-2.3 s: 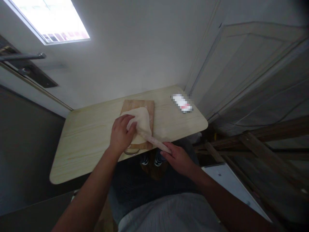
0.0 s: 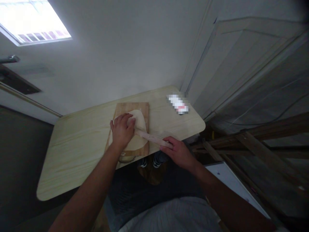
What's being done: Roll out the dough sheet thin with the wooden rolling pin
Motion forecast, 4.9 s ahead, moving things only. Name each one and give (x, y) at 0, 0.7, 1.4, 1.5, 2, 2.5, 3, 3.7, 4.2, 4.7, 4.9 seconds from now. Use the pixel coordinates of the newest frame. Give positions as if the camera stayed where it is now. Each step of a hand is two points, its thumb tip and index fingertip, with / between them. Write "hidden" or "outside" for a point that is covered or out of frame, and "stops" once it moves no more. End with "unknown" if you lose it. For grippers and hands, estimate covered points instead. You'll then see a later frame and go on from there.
wooden rolling pin: (150, 138) (155, 133) (145, 144) (146, 144) (157, 138) (148, 142) (151, 153) (145, 157) (135, 157) (128, 165) (124, 167)
left hand: (134, 120)/(134, 117) (154, 108)/(153, 105) (137, 122)/(138, 115) (139, 121)/(139, 113) (156, 112)/(155, 106) (136, 127)/(138, 121) (146, 131)/(146, 122) (134, 142)/(133, 130) (132, 130)/(133, 123) (122, 137)/(125, 126) (111, 144)/(114, 131)
right hand: (161, 148)/(162, 145) (167, 142)/(168, 151) (152, 161)/(153, 151) (152, 161)/(153, 151) (163, 149)/(163, 146) (158, 155)/(159, 150) (159, 167)/(159, 163) (154, 175)/(154, 164) (142, 179)/(143, 166) (135, 189)/(136, 172) (134, 191)/(134, 175)

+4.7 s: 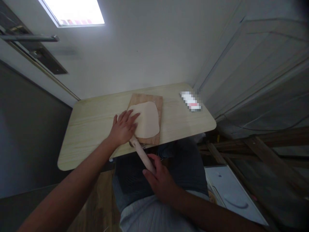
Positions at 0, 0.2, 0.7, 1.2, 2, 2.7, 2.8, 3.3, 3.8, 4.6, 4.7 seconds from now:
wooden rolling pin: (140, 150) (136, 151) (148, 134) (138, 132) (145, 127) (148, 122) (148, 121) (147, 125) (145, 128) (151, 119) (151, 119)
wooden cutting board with metal handle: (144, 119) (144, 119) (145, 120) (146, 124) stops
left hand: (135, 124)/(138, 114) (126, 129)/(128, 118) (129, 121)/(128, 113) (120, 116)/(123, 112) (128, 112)/(127, 107) (138, 101)/(137, 99) (138, 98)/(137, 97) (135, 101)/(135, 102) (134, 105)/(134, 104) (144, 90)/(142, 93) (144, 89)/(142, 92)
right hand: (145, 171)/(146, 157) (144, 173)/(144, 160) (162, 139)/(164, 138) (151, 144)/(150, 143) (159, 134)/(160, 129) (163, 129)/(163, 125) (163, 129)/(163, 125) (160, 134)/(162, 131) (157, 139)/(158, 134) (165, 125)/(165, 127) (165, 124)/(165, 127)

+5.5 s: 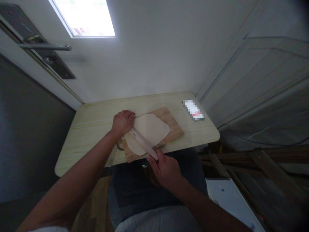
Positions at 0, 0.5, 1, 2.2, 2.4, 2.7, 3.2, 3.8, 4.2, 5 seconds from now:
wooden rolling pin: (142, 142) (134, 146) (159, 138) (177, 140) (177, 137) (173, 135) (160, 137) (160, 136) (163, 130) (161, 136)
left hand: (133, 115)/(134, 115) (124, 121)/(123, 124) (153, 117)/(151, 117) (175, 114)/(176, 110) (177, 113)/(177, 110) (164, 110)/(164, 110) (146, 120)/(146, 116) (144, 121)/(144, 114) (149, 112)/(149, 106) (147, 119)/(146, 113)
right hand: (149, 157)/(154, 157) (139, 165)/(144, 165) (165, 157)/(166, 162) (186, 151)/(183, 153) (183, 151)/(183, 151) (184, 146)/(181, 143) (176, 147)/(175, 142) (176, 144)/(177, 139) (180, 136)/(181, 133) (176, 146)/(178, 143)

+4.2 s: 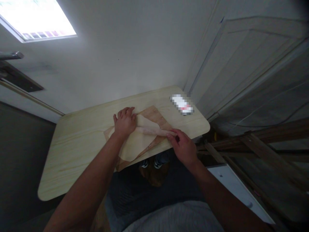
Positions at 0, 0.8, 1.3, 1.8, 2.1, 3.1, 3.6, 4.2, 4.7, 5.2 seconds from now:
wooden rolling pin: (151, 131) (150, 137) (150, 141) (147, 138) (149, 136) (157, 127) (160, 124) (159, 125) (149, 139) (140, 149)
left hand: (135, 115)/(134, 108) (133, 122)/(132, 116) (135, 137)/(135, 127) (135, 141)/(132, 126) (138, 135)/(134, 122) (150, 114)/(148, 108) (156, 108)/(154, 102) (155, 111)/(153, 103) (139, 134)/(137, 122) (132, 143)/(131, 130)
right hand: (169, 135)/(170, 131) (166, 146)/(168, 142) (165, 149)/(166, 146) (162, 147)/(164, 146) (164, 144)/(166, 144) (171, 134)/(171, 131) (173, 131)/(173, 127) (170, 133)/(173, 130) (161, 148)/(161, 151) (145, 164)/(149, 169)

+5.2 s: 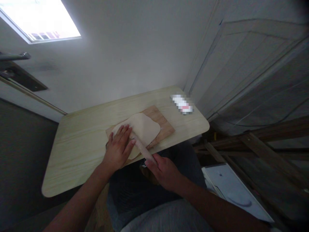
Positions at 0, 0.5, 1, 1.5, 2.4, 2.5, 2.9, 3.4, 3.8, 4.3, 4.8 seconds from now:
wooden rolling pin: (141, 147) (155, 148) (158, 148) (139, 150) (146, 157) (148, 157) (147, 153) (150, 156) (150, 156) (158, 158) (146, 156)
left hand: (133, 142)/(132, 129) (163, 128)/(163, 118) (170, 127)/(168, 118) (133, 143)/(133, 130) (168, 133)/(169, 124) (172, 133)/(174, 126) (160, 123)/(161, 118) (172, 124)/(174, 122) (178, 126)/(180, 127) (193, 132)/(193, 133) (156, 126)/(158, 120)
right hand: (146, 162)/(150, 167) (153, 158)/(156, 164) (154, 161)/(157, 162) (138, 171)/(142, 168) (138, 175)/(141, 174) (140, 175)/(142, 174) (139, 177)/(142, 177) (139, 177)/(144, 180) (139, 177)/(143, 181) (145, 181)/(148, 182) (138, 180)/(142, 177)

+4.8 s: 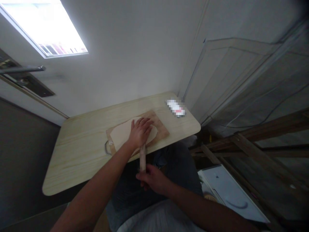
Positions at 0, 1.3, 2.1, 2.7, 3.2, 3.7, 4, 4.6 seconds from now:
wooden rolling pin: (143, 155) (153, 125) (151, 129) (150, 132) (135, 134) (138, 137) (140, 136) (143, 133)
wooden cutting board with metal handle: (137, 136) (142, 140) (139, 137) (140, 142) stops
left hand: (152, 127)/(154, 123) (120, 136)/(114, 129) (133, 146)/(128, 133) (131, 147)/(131, 136) (108, 136)/(107, 130) (127, 132)/(125, 125) (131, 127)/(128, 120) (136, 112)/(133, 109)
right hand: (135, 177)/(139, 175) (163, 136)/(162, 135) (161, 139)/(160, 138) (160, 142)/(158, 141) (155, 138)/(150, 134) (152, 139)/(154, 135) (155, 137)/(155, 135) (158, 135)/(155, 134)

